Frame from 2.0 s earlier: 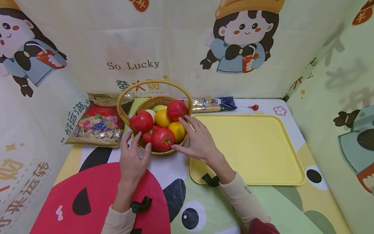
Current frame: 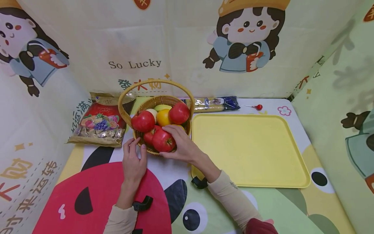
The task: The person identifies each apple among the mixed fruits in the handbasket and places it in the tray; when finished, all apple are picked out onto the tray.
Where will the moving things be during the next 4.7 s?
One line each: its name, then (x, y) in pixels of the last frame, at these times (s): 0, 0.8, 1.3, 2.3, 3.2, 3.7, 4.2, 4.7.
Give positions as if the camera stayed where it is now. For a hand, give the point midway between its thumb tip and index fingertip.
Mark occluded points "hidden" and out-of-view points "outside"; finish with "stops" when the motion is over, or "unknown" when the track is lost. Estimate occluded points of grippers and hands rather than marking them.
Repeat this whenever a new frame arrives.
red apple: (164, 140) (175, 134) (192, 124) (204, 120) stops
right hand: (160, 143) (171, 136) (189, 123) (202, 119) (202, 120) (203, 119) (203, 115) (201, 114)

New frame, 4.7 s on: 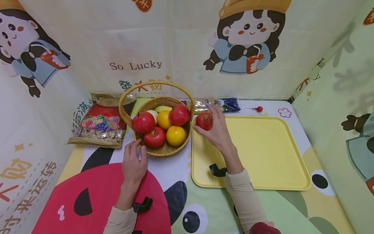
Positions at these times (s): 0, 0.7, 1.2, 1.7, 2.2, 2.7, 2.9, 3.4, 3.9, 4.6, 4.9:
red apple: (180, 114) (180, 114) (180, 114) (180, 114) (178, 116) (177, 116) (177, 116) (177, 116) (175, 117) (175, 120) (177, 123)
right hand: (201, 115) (195, 118) (189, 121) (179, 123) (173, 120) (172, 115) (172, 115) (173, 115) (172, 115) (172, 120) (174, 123)

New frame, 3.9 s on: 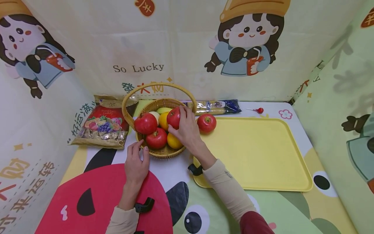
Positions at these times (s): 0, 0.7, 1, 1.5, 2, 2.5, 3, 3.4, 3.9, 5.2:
red apple: (176, 118) (177, 121) (179, 123) (187, 125) (195, 124) (206, 121) (217, 117) (226, 116) (229, 117) (228, 122)
right hand: (174, 116) (174, 120) (176, 123) (185, 124) (193, 121) (204, 118) (216, 114) (226, 113) (230, 115) (230, 119)

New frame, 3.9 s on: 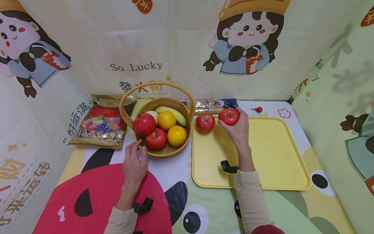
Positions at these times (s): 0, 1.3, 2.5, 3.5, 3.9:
right hand: (229, 115) (229, 119) (232, 112) (223, 111) (218, 112)

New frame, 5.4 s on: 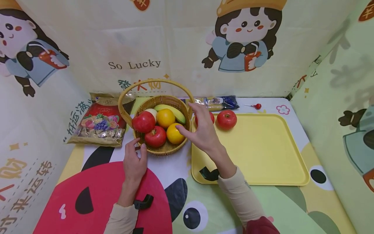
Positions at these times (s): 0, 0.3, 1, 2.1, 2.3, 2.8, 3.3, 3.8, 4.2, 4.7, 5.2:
red apple: (144, 122) (144, 122) (144, 122) (143, 122) (142, 122) (142, 122) (142, 121) (149, 122) (157, 122) (169, 124) (182, 127)
right hand: (182, 116) (175, 118) (160, 119) (141, 120) (140, 121) (138, 120) (139, 120) (146, 121) (154, 123) (166, 124) (179, 128)

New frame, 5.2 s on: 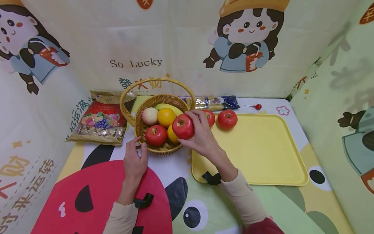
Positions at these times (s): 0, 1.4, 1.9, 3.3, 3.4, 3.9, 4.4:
red apple: (183, 127) (229, 114) (244, 112) (250, 120) stops
right hand: (181, 127) (228, 112) (244, 109) (252, 117) (252, 117) (252, 117) (256, 113)

